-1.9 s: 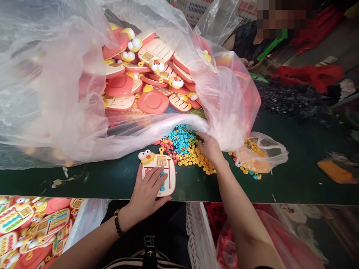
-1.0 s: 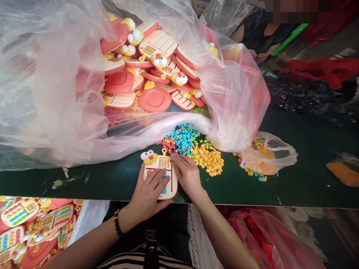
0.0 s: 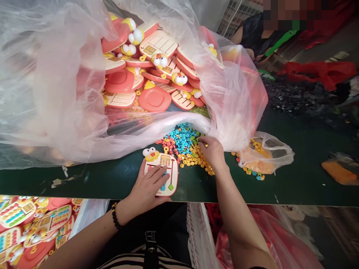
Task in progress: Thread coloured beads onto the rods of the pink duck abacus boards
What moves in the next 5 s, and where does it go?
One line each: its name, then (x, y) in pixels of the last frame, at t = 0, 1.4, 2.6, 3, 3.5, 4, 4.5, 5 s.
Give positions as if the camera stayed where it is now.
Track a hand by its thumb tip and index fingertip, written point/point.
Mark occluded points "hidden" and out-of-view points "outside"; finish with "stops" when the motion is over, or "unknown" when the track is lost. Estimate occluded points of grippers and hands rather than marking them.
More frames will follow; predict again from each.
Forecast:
right hand: (199, 142)/(195, 138) (192, 154)/(190, 154) (184, 147)/(182, 150) (183, 146)/(181, 147) (175, 170)/(165, 169) (205, 166)/(201, 166) (186, 164)/(186, 163) (179, 161)/(176, 158)

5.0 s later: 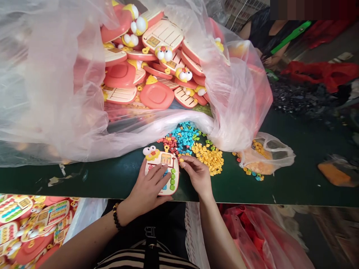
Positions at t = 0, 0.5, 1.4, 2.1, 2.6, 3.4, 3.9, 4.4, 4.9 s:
pink duck abacus board: (162, 172) (161, 172) (161, 172) (161, 171) (145, 207) hidden hidden hidden hidden
pink duck abacus board: (157, 96) (157, 96) (157, 96) (157, 96) (157, 96) (157, 96) (151, 92) (147, 133) (143, 184)
left hand: (172, 195)/(171, 175) (172, 195)/(172, 175) (172, 194)/(172, 174) (171, 193)/(171, 177) (158, 221)/(159, 217) (130, 160)/(132, 150) (171, 104)/(162, 92) unknown
right hand: (181, 161)/(179, 158) (175, 157)/(170, 154) (175, 156)/(170, 155) (174, 150)/(173, 150) (155, 199)/(150, 186) (185, 183)/(182, 177) (188, 186)/(181, 180) (182, 174)/(176, 167) (177, 167)/(175, 163)

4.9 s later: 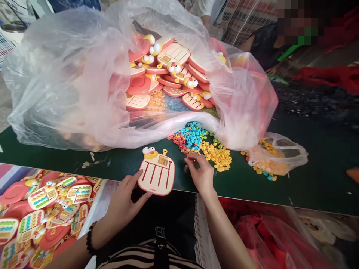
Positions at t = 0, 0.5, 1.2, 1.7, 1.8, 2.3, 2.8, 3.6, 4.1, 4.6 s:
pink duck abacus board: (156, 173) (167, 167) (168, 167) (168, 167) (168, 167) (168, 166) (170, 166) (167, 167) stops
left hand: (149, 190)/(144, 169) (170, 186)/(172, 170) (171, 184)/(172, 170) (171, 184)/(172, 170) (171, 184)/(172, 170) (170, 184)/(172, 170) (171, 186)/(167, 158) (170, 189)/(164, 158) (170, 186)/(162, 162) (164, 182)/(164, 167)
right hand: (186, 157)/(185, 155) (180, 155)/(175, 153) (181, 151)/(177, 151) (181, 153)/(177, 154) (181, 153)/(176, 153) (170, 158)/(164, 159) (187, 151)/(184, 149) (178, 155)/(176, 150) (167, 170)/(176, 154) (168, 165)/(162, 156)

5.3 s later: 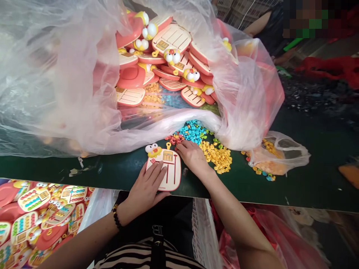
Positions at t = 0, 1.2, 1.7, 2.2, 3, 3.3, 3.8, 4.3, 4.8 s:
left hand: (171, 191)/(167, 168) (167, 191)/(165, 174) (165, 193)/(162, 179) (168, 197)/(162, 172) (170, 193)/(167, 174) (171, 192)/(166, 173) (170, 191)/(164, 178) (173, 195)/(171, 165) (175, 194)/(170, 166)
right hand: (177, 149)/(177, 149) (175, 165)/(172, 154) (171, 175)/(174, 159) (184, 150)/(180, 147) (180, 154)/(175, 152) (178, 161)/(173, 153) (174, 176)/(172, 162) (186, 153)/(182, 148) (178, 162)/(171, 155)

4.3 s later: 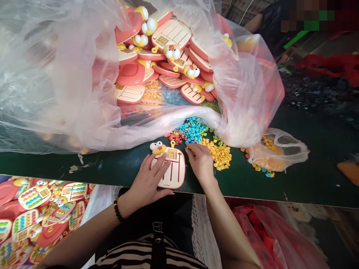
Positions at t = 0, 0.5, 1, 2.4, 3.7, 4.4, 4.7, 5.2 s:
left hand: (173, 190)/(171, 162) (176, 190)/(171, 162) (172, 184)/(170, 159) (170, 185)/(171, 166) (174, 186)/(172, 166) (175, 192)/(173, 163) (176, 191)/(177, 167) (178, 189)/(175, 164)
right hand: (186, 149)/(182, 144) (178, 159)/(171, 152) (177, 166)/(172, 153) (170, 174)/(167, 164) (176, 162)/(172, 157) (191, 148)/(186, 148) (185, 153)/(178, 149) (182, 154)/(174, 150)

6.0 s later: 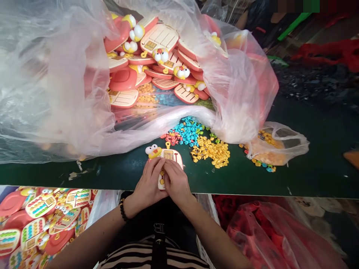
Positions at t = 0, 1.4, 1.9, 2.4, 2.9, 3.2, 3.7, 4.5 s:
left hand: (169, 184)/(165, 158) (174, 185)/(168, 162) (172, 181)/(168, 160) (176, 184)/(172, 163) (172, 182)/(171, 163) (177, 186)/(174, 157) (178, 185)/(174, 165) (175, 185)/(173, 166)
right hand: (167, 171)/(157, 162) (173, 149)/(168, 145) (169, 168)/(163, 153) (180, 143)/(175, 142) (172, 164)/(167, 154) (188, 148)/(183, 144) (175, 149)/(171, 148) (183, 138)/(180, 137)

